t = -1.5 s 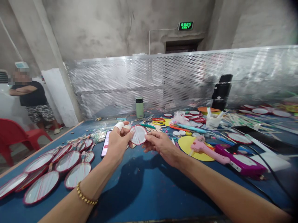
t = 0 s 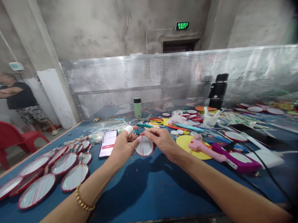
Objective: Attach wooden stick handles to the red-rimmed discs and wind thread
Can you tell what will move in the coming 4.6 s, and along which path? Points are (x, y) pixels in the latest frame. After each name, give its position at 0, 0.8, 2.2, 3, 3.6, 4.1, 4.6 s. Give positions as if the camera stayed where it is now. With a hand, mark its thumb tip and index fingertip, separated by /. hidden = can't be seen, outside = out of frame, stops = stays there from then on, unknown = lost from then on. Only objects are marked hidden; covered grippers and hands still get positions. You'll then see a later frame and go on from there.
red-rimmed disc: (144, 146) (145, 146) (141, 145) (142, 146) (142, 146) (142, 147) (139, 137)
left hand: (142, 139)/(138, 129) (144, 139)/(139, 130) (139, 140)/(137, 131) (140, 141)/(137, 133) (140, 141)/(138, 134) (141, 141)/(138, 132) (138, 134)/(135, 124)
right hand: (143, 132)/(143, 138) (144, 134)/(145, 138) (166, 120)/(165, 123) (172, 134)/(170, 136) (164, 136)/(165, 133) (162, 130)/(163, 132) (145, 139)/(147, 140)

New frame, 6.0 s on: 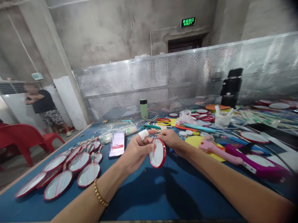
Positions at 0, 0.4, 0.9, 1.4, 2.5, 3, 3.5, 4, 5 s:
red-rimmed disc: (157, 153) (144, 145) (144, 150) (141, 148) (149, 144) (148, 143) (145, 140) stops
left hand: (158, 146)/(155, 132) (149, 143)/(150, 127) (150, 143)/(152, 130) (147, 139)/(151, 129) (148, 138)/(142, 129) (146, 137)/(140, 128) (143, 135)/(137, 126) stops
right hand: (157, 139)/(160, 142) (158, 131)/(159, 135) (161, 127)/(170, 133) (159, 152)/(159, 158) (147, 145)/(144, 137) (148, 144)/(146, 143) (145, 144)/(142, 141) (145, 144)/(142, 143) (147, 145)/(145, 141)

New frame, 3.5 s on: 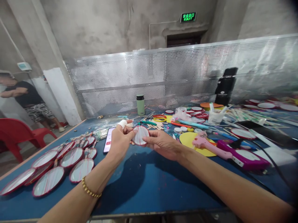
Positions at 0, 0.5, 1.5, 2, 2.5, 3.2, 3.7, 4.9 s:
red-rimmed disc: (141, 136) (140, 136) (140, 135) (140, 133) (141, 134) (137, 132) (137, 132) (145, 144)
left hand: (138, 130)/(133, 121) (138, 131)/(134, 122) (138, 131)/(133, 121) (137, 129)/(132, 120) (139, 129)/(133, 120) (135, 129)/(129, 120) (134, 129)/(129, 119) (143, 130)/(140, 123)
right hand: (141, 139)/(138, 136) (140, 139)/(138, 138) (143, 140)/(141, 137) (147, 132)/(146, 132) (145, 130)/(144, 130) (146, 134)/(145, 136) (144, 139)/(142, 142) (148, 133)/(153, 140)

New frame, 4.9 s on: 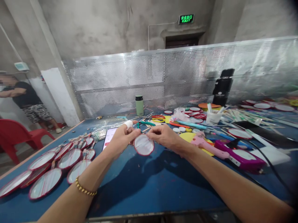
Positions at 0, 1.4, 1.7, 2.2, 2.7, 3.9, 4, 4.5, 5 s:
red-rimmed disc: (144, 144) (146, 135) (146, 134) (138, 125) (141, 128) (142, 141) (142, 141) (139, 137) (144, 139)
left hand: (141, 130)/(139, 124) (138, 131)/(137, 118) (136, 131)/(139, 120) (127, 126)/(131, 115) (131, 128)/(137, 118) (138, 133)/(140, 122) (140, 134)/(140, 120) (140, 137)/(141, 120) (141, 138)/(140, 121)
right hand: (147, 134)/(151, 141) (151, 132)/(150, 130) (152, 133)/(149, 131) (152, 133)/(148, 125) (148, 136)/(146, 130) (148, 135)/(146, 137) (148, 137)/(145, 139) (143, 144)/(143, 139) (149, 134)/(149, 134)

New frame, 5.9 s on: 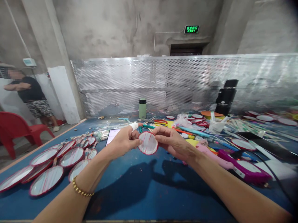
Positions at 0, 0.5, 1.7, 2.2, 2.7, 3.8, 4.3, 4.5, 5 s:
red-rimmed disc: (148, 143) (148, 143) (168, 132) (159, 131) (151, 138) (147, 151) (147, 148) stops
left hand: (145, 142)/(144, 126) (144, 141)/(144, 125) (136, 133)/(143, 121) (139, 131)/(141, 120) (144, 136)/(140, 127) (139, 148)/(138, 137) (135, 143)/(134, 134) (134, 141)/(133, 133) (137, 144)/(136, 137)
right hand: (155, 138)/(154, 135) (154, 137)/(154, 135) (159, 137)/(155, 136) (157, 135)/(154, 134) (153, 138)/(154, 136) (154, 141)/(155, 140) (158, 134)/(159, 133) (161, 131)/(161, 130) (169, 126)/(167, 125)

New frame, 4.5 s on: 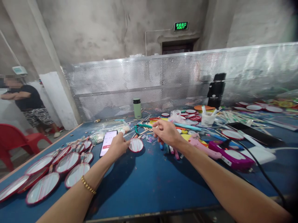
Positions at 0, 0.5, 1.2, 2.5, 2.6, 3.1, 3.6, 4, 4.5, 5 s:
flat wooden stick: hidden hidden hidden (143, 138) (143, 140) (146, 147) (147, 147) (145, 146) (146, 145) (149, 149)
blue pen-shaped tool: hidden (160, 142) (160, 142) (160, 142) (160, 142) (160, 142) (161, 137) (162, 133) (170, 135) (170, 135)
left hand: (129, 141)/(128, 133) (132, 143)/(131, 137) (136, 144)/(136, 146) (147, 140)/(144, 135) (147, 140)/(144, 136) (151, 147)/(147, 141) (151, 149)/(148, 146) (150, 147)/(147, 144) (152, 146)/(148, 147) (155, 149)/(150, 149)
right hand: (153, 128)/(153, 128) (160, 123)/(159, 123) (161, 124)/(161, 125) (145, 145)/(147, 148) (143, 147)/(145, 151) (168, 130)/(168, 134) (159, 142)/(159, 145) (160, 134)/(160, 135) (157, 133)/(155, 133) (159, 132)/(156, 135)

